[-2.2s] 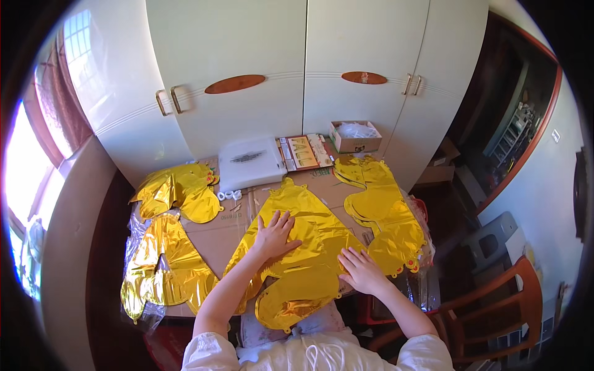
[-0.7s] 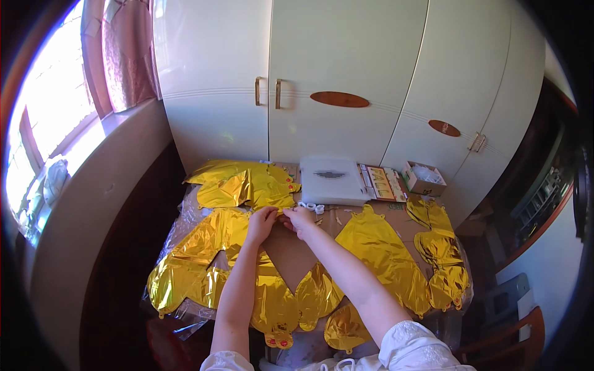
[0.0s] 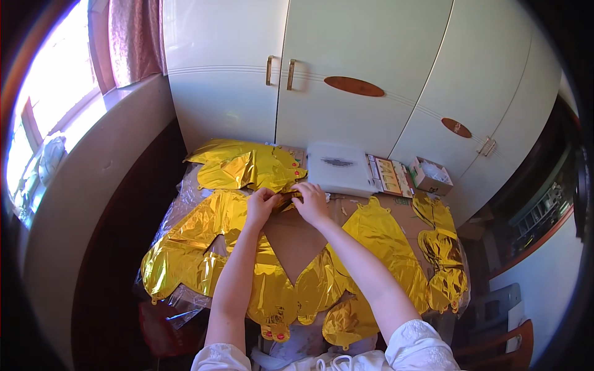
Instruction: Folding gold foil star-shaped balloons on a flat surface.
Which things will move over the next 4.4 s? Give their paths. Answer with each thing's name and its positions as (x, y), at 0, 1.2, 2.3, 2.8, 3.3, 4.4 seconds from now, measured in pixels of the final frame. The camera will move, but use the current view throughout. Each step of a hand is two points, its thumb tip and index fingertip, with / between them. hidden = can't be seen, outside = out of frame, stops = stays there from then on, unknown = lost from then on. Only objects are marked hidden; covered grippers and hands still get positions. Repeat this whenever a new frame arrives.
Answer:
gold foil balloon with red print: (252, 172) (263, 180) (149, 91) (217, 123) (404, 203) (397, 284)
left hand: (277, 194)/(273, 196) (260, 186)/(251, 178) (95, 68)/(98, 67) (210, 22)/(222, 11) (357, 94)/(351, 62) (318, 321)/(328, 317)
right hand: (292, 198)/(294, 187) (294, 191)/(295, 195) (276, 211)/(276, 196) (289, 203)/(293, 161) (416, 197)/(408, 184) (398, 298)/(394, 293)

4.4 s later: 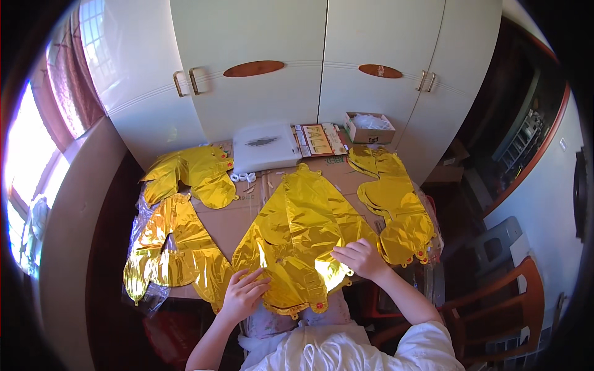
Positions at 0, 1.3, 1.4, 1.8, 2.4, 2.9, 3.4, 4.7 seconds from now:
gold foil balloon with red print: (299, 243) (299, 244) (299, 244) (299, 245) (296, 249) (296, 252) (298, 251) (312, 242)
left hand: (261, 293)/(267, 288) (255, 289)/(263, 284) (255, 289)/(263, 284) (255, 292)/(264, 286) (252, 297)/(257, 292) (267, 310)/(272, 300) (277, 305)/(278, 299) (337, 294)/(332, 283)
right hand: (342, 258)/(335, 254) (342, 259)/(334, 254) (343, 259)/(334, 253) (344, 260)/(333, 254) (313, 246)/(307, 227) unknown

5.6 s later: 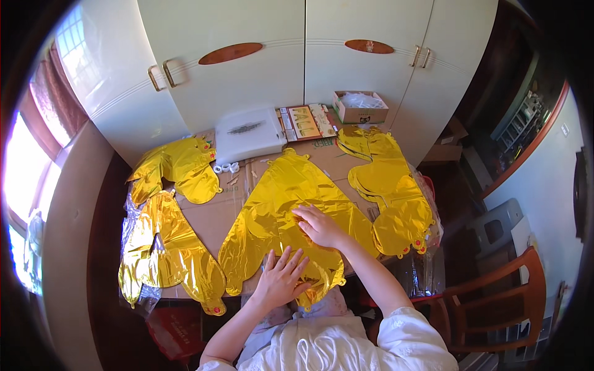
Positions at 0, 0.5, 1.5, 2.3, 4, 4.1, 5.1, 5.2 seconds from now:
left hand: (309, 284)/(306, 257) (309, 285)/(306, 257) (304, 281)/(298, 252) (269, 215)/(267, 217) (291, 230)/(286, 204) (291, 229)/(286, 203) (276, 256)/(276, 235) (280, 268)/(281, 245)
right hand: (300, 224)/(294, 210) (299, 225)/(294, 211) (309, 262)/(302, 245) (310, 261)/(303, 246) (301, 231)/(295, 214) (299, 230)/(294, 213) (299, 226)/(293, 212) (301, 225)/(295, 211)

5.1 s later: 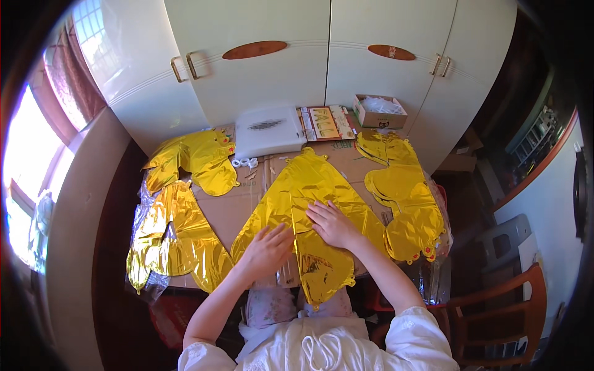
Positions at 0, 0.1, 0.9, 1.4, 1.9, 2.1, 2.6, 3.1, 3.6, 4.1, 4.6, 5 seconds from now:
left hand: (288, 253)/(290, 232) (291, 265)/(294, 243) (307, 281)/(306, 253) stops
right hand: (313, 226)/(308, 211) (315, 224)/(310, 210) (327, 237)/(320, 226) (273, 224)/(265, 223) (289, 227)/(274, 225) (280, 225)/(264, 221) (276, 216)/(274, 215) (317, 215)/(314, 213) (289, 227)/(286, 208) (298, 229)/(294, 208) stops

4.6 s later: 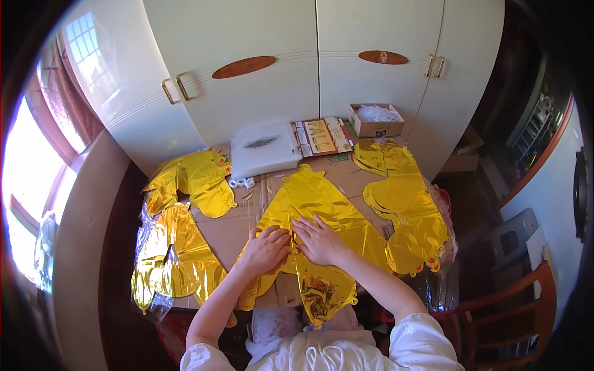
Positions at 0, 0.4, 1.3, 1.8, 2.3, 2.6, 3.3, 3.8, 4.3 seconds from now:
left hand: (287, 250)/(288, 237) (286, 239)/(289, 228) (289, 262)/(295, 252) (305, 245)/(298, 221) (313, 244)/(310, 217) (311, 244)/(308, 216) stops
right hand: (299, 247)/(296, 226) (298, 246)/(297, 226) (300, 247)/(296, 227) (333, 229)/(334, 210) (375, 257)/(383, 237) (371, 257)/(388, 241) (361, 254)/(369, 233) (308, 265)/(308, 253) (329, 238)/(334, 224)

